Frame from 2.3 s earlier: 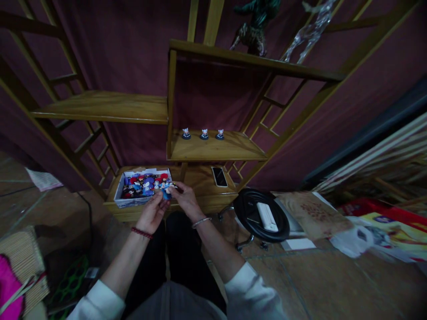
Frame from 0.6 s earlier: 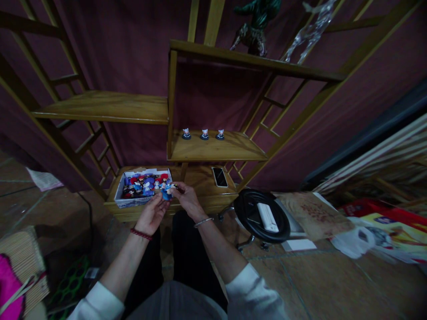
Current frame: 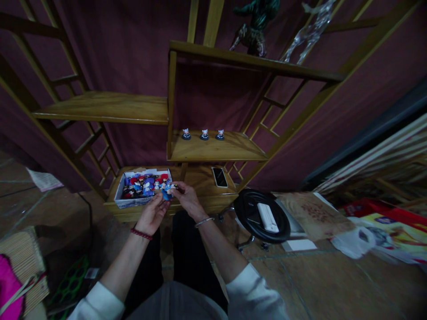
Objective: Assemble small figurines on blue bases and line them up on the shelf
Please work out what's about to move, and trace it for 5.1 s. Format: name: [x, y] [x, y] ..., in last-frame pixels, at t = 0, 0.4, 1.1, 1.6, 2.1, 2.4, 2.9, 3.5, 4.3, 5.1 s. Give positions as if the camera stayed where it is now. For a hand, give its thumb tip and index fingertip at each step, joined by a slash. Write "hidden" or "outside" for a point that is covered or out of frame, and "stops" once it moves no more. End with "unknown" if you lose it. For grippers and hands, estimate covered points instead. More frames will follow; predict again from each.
small figurine on light blue base: [167, 192] [169, 193] [169, 193] [169, 195] [169, 194] [170, 193] [171, 194] [174, 192] [175, 194] [175, 195]
left hand: [163, 195]/[164, 193] [164, 195]/[164, 193] [164, 196]/[164, 195] [163, 197]/[166, 194] [163, 197]/[167, 195] [164, 197]/[168, 194] [165, 198]/[169, 195] [170, 198]/[168, 194] [170, 200]/[171, 195] [170, 199]/[174, 193]

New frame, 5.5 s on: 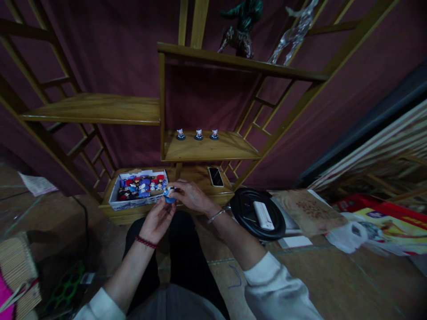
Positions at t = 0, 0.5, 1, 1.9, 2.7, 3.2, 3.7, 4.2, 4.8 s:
small figurine on light blue base: [169, 195] [171, 193] [173, 195] [174, 197] [175, 198] [176, 196] [177, 196] [178, 194] [182, 193]
left hand: [165, 199]/[167, 195] [167, 198]/[169, 193] [168, 199]/[172, 194] [171, 204]/[170, 201] [175, 205]/[172, 201] [176, 203]/[174, 201] [178, 202]/[177, 198] [179, 201]/[177, 196] [183, 199]/[180, 197]
right hand: [171, 195]/[165, 188] [172, 194]/[167, 185] [173, 194]/[169, 187] [174, 198]/[168, 190] [175, 199]/[169, 192] [177, 198]/[171, 190] [179, 197]/[174, 189] [180, 197]/[175, 184] [182, 195]/[179, 188]

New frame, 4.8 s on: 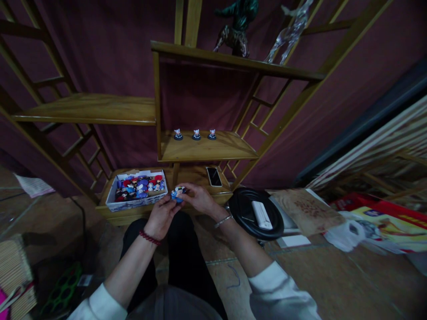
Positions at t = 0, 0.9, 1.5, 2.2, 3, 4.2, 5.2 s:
small figurine on light blue base: [178, 194] [186, 190] [190, 186] [195, 183] [197, 175] [190, 148] [186, 142]
left hand: [179, 200]/[176, 197] [187, 197]/[183, 195] [189, 194]/[186, 190] [194, 189]/[193, 184] [194, 182]/[194, 175] [182, 159]/[186, 149] [175, 158]/[183, 147]
right hand: [178, 196]/[176, 189] [187, 195]/[185, 180] [190, 196]/[189, 177] [195, 192]/[195, 176] [196, 182]/[197, 166] [187, 155]/[189, 143] [183, 149]/[186, 138]

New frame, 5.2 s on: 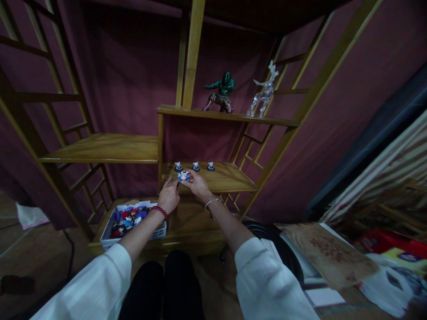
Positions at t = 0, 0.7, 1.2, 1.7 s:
small figurine on light blue base: [185, 176] [183, 173] [186, 172] [203, 172]
left hand: [173, 191]/[182, 180] [179, 184]/[182, 177] [182, 185]/[186, 176] [198, 184]/[202, 176]
right hand: [182, 182]/[184, 172] [181, 179]/[183, 168] [184, 178]/[187, 168] [201, 178]/[203, 167]

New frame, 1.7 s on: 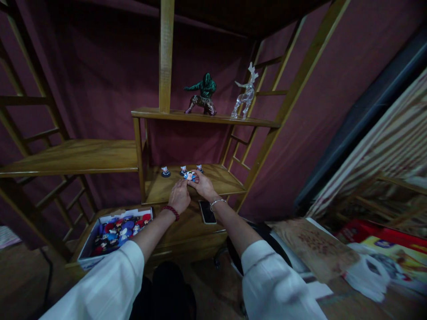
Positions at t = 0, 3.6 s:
small figurine on light blue base: [190, 176] [216, 169]
left hand: [185, 190]/[189, 180] [219, 181]/[215, 175]
right hand: [188, 182]/[190, 171] [214, 173]/[216, 164]

